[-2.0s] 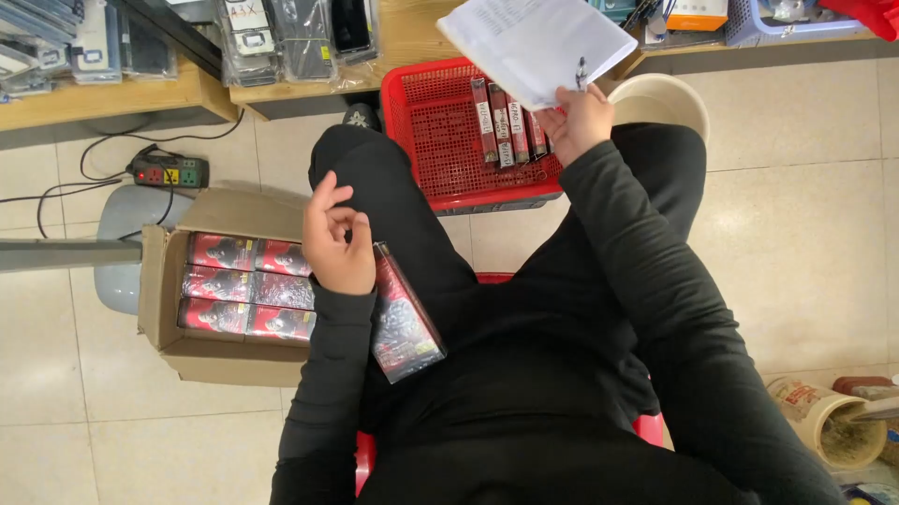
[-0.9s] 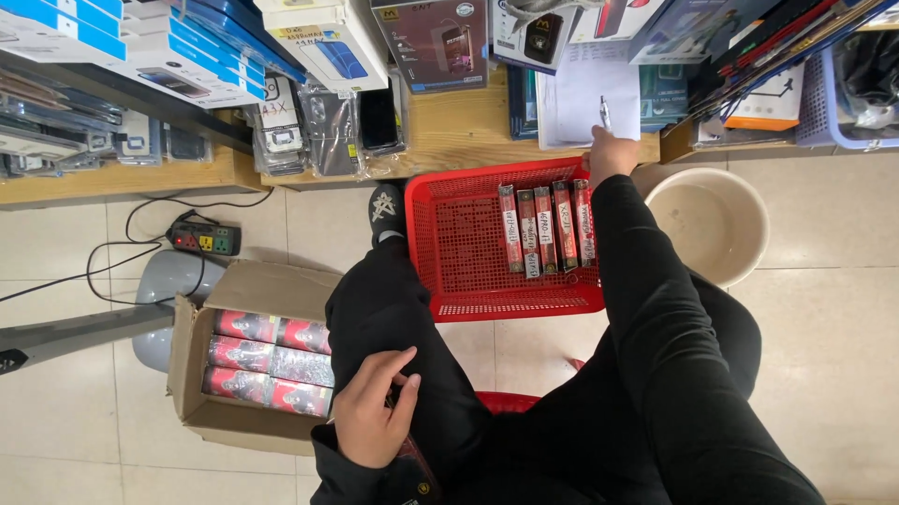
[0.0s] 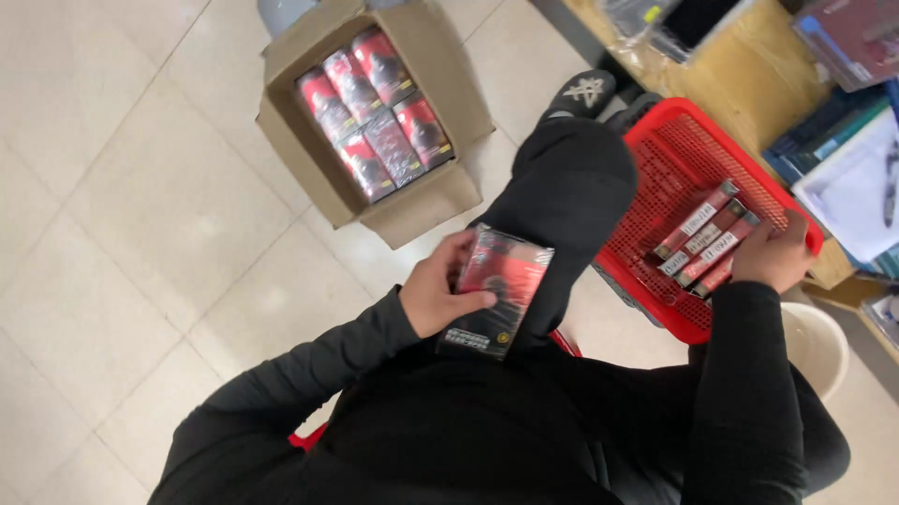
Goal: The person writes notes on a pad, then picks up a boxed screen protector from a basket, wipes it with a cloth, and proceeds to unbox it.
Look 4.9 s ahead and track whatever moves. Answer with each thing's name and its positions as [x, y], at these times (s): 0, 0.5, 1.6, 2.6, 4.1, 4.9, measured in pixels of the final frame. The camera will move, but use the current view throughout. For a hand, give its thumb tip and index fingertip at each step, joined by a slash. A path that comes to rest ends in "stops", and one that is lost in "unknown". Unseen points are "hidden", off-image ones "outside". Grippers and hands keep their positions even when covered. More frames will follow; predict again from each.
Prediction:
red and black screen protector pack: [494, 292] [327, 193] [336, 104] [372, 104] stops
red screen protector pack with handwritten label: [695, 220] [695, 220] [695, 220] [695, 220] [657, 169] [624, 202]
left hand: [496, 299]/[476, 235] [328, 199]/[311, 187] [352, 128]/[343, 118] [395, 247]/[388, 224] [753, 212]/[759, 151] [688, 188]/[717, 164]
right hand: [776, 226]/[787, 211] [664, 271]/[671, 263] [638, 298]/[636, 294] [609, 235]/[645, 209] [742, 307]/[760, 270] [692, 278]/[706, 250]

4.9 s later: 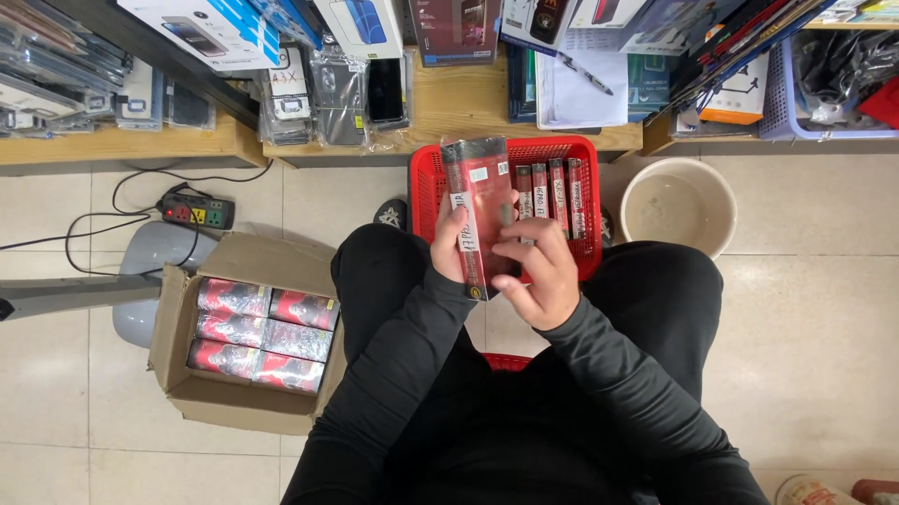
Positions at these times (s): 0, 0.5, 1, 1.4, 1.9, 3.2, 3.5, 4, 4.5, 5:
red screen protector pack with handwritten label: [480, 215] [482, 202] [510, 189] [486, 197] [495, 203] [459, 145] [445, 144] [526, 206] [445, 142] [514, 212]
gray cleaning cloth: hidden hidden hidden hidden outside [454, 209] [456, 198] [564, 89] [467, 207] [544, 107]
left hand: [463, 207]/[474, 172] [469, 210]/[477, 179] [491, 203]/[485, 192] [505, 206]/[493, 170] [464, 198]/[492, 183] [408, 151]/[474, 149] [410, 128]/[480, 113] [528, 187]/[545, 170] [408, 124]/[471, 118] [512, 173]/[547, 179]
right hand: [496, 281]/[496, 249] [505, 246]/[517, 200] [550, 218]/[536, 194] [512, 241]/[517, 192] outside/[571, 16] [461, 283]/[430, 218] [459, 260]/[442, 193] [564, 122]/[565, 62] [454, 271]/[436, 205] [528, 154]/[529, 93]

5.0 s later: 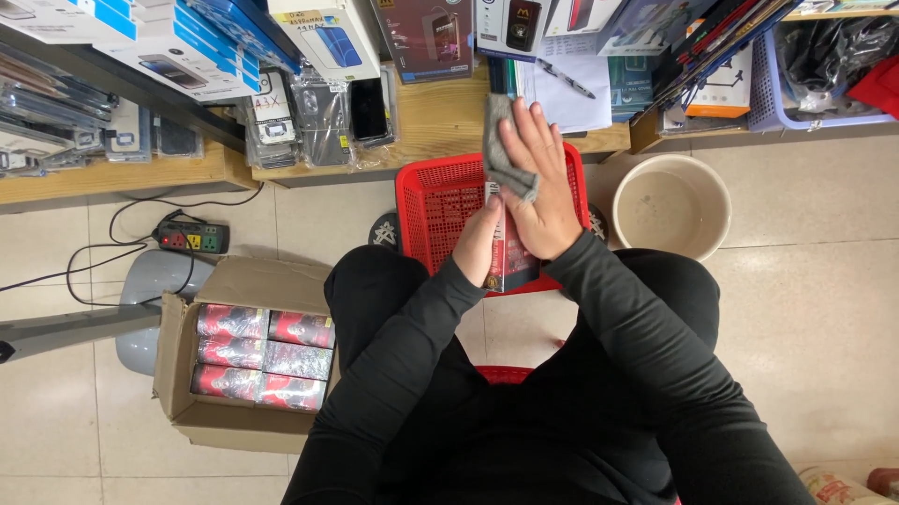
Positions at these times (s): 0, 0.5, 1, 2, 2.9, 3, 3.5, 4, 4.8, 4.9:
red screen protector pack with handwritten label: [507, 224] [463, 172] [482, 184] [504, 215] [502, 235] [503, 225] [473, 196] [504, 236] [455, 187] [470, 200]
gray cleaning cloth: [506, 147] [540, 157] [482, 194] [554, 139] [513, 159] [529, 151] [465, 239] [523, 164] [461, 223] [475, 205]
left hand: [494, 196]/[530, 199] [430, 157]/[473, 146] [465, 170]/[496, 156] [481, 187]/[500, 174] [497, 190]/[504, 183] [489, 190]/[508, 200] [454, 170]/[482, 173] [511, 186]/[498, 175] [441, 170]/[451, 164] [456, 178]/[455, 157]
right hand: [504, 182]/[501, 122] [550, 202]/[527, 134] [466, 229]/[470, 171] [586, 138]/[572, 137] [529, 187]/[501, 145] [548, 170]/[528, 124] [481, 279]/[448, 233] [543, 179]/[513, 143] [475, 263]/[451, 211] [487, 248]/[466, 192]

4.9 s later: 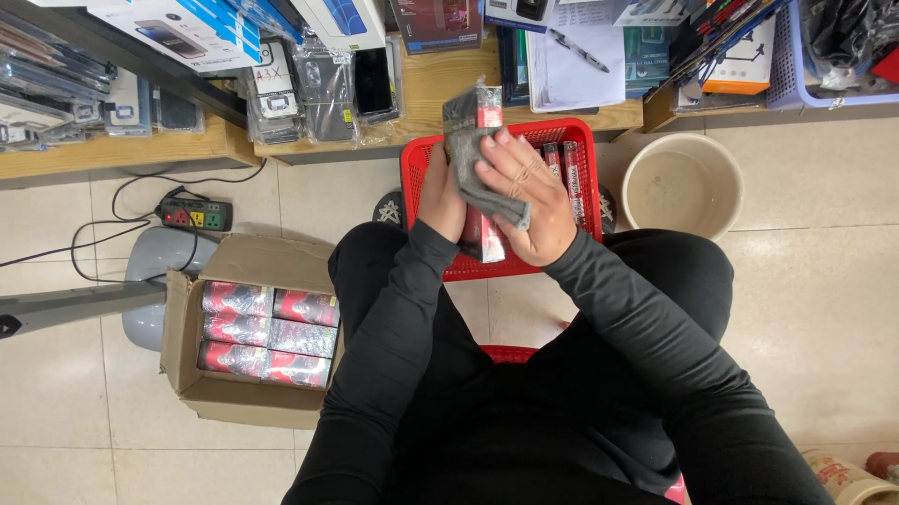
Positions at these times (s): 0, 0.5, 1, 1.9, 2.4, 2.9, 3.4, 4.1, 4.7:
red screen protector pack with handwritten label: [478, 173] [513, 201] [436, 142] [511, 205] [417, 146] [518, 202] [438, 150] [487, 183] [464, 169]
gray cleaning cloth: [485, 175] [561, 121] [464, 217] [541, 124] [490, 218] [571, 111] [485, 225] [570, 135] [516, 183]
left hand: [465, 148]/[463, 127] [513, 174]/[511, 159] [388, 131]/[461, 117] [523, 192]/[514, 162] [387, 131]/[404, 127] [515, 172]/[501, 138] [413, 134]/[437, 119] [468, 154]/[477, 131] [450, 148]/[431, 119]
right hand: [496, 220]/[475, 162] [574, 124]/[559, 83] [486, 278]/[441, 212] [560, 117]/[498, 113] [496, 255]/[482, 199] [574, 122]/[548, 80] [499, 278]/[463, 217] [616, 131]/[573, 125] [529, 213]/[499, 167]

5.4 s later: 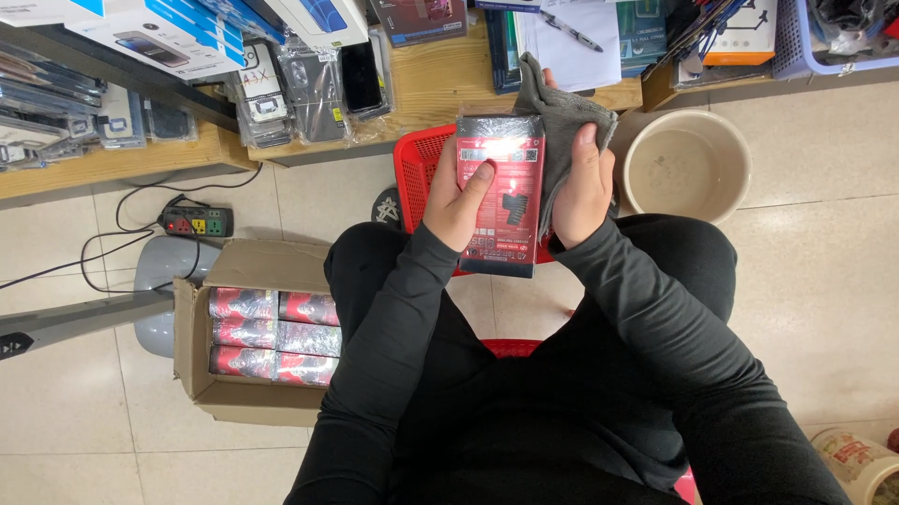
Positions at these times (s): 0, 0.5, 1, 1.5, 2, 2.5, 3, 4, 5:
red screen protector pack with handwritten label: [500, 194] [486, 182] [391, 138] [483, 173] [512, 180] [404, 142] [508, 151] [497, 127] [496, 202]
gray cleaning cloth: [562, 126] [561, 129] [483, 207] [543, 142] [552, 119] [492, 185] [556, 123] [569, 114] [489, 144]
left hand: [485, 164]/[475, 122] [466, 156]/[460, 120] [353, 120]/[356, 106] [474, 157]/[454, 124] [514, 176]/[476, 126] [385, 134]/[354, 113] [508, 169]/[476, 131] [431, 135]/[436, 89] [455, 149]/[478, 117]
right hand: [585, 113]/[542, 94] [613, 139]/[571, 128] [496, 243]/[461, 192] [544, 154]/[529, 93] [588, 99]/[546, 72] [476, 160]/[453, 167] [580, 119]/[550, 79] [535, 125]/[539, 108] [476, 209]/[483, 119]

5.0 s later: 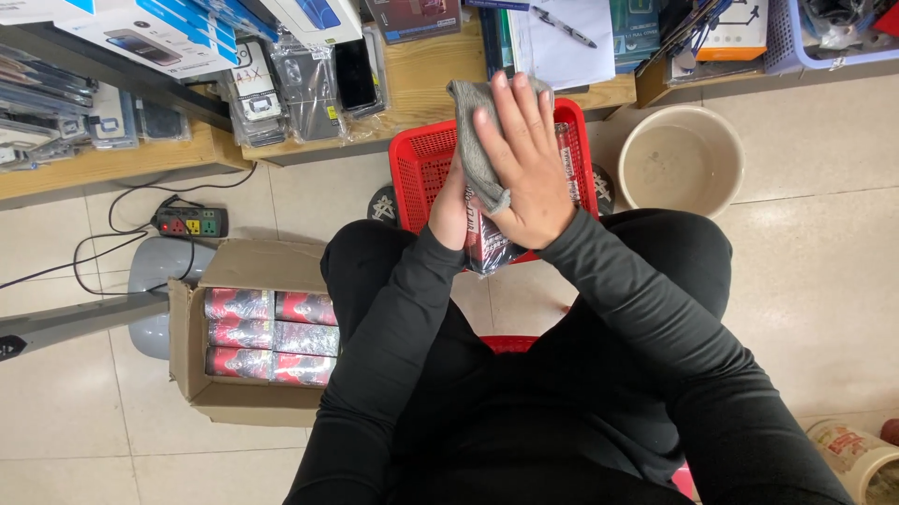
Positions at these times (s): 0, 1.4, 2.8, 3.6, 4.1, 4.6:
red screen protector pack with handwritten label: [492, 196] [454, 156] [414, 145] [532, 242] [504, 245] [524, 195]
gray cleaning cloth: [483, 137] [464, 197] [445, 223] [566, 205] [543, 186] [583, 134]
left hand: [450, 143]/[472, 112] [414, 139]/[462, 123] [358, 119]/[410, 102] [543, 253]/[544, 179] [509, 230]/[523, 182] [523, 227]/[521, 152]
right hand: [471, 202]/[477, 112] [449, 261]/[430, 195] [438, 281]/[413, 225] [621, 264]/[538, 192] [561, 221]/[500, 175] [627, 118]/[580, 107]

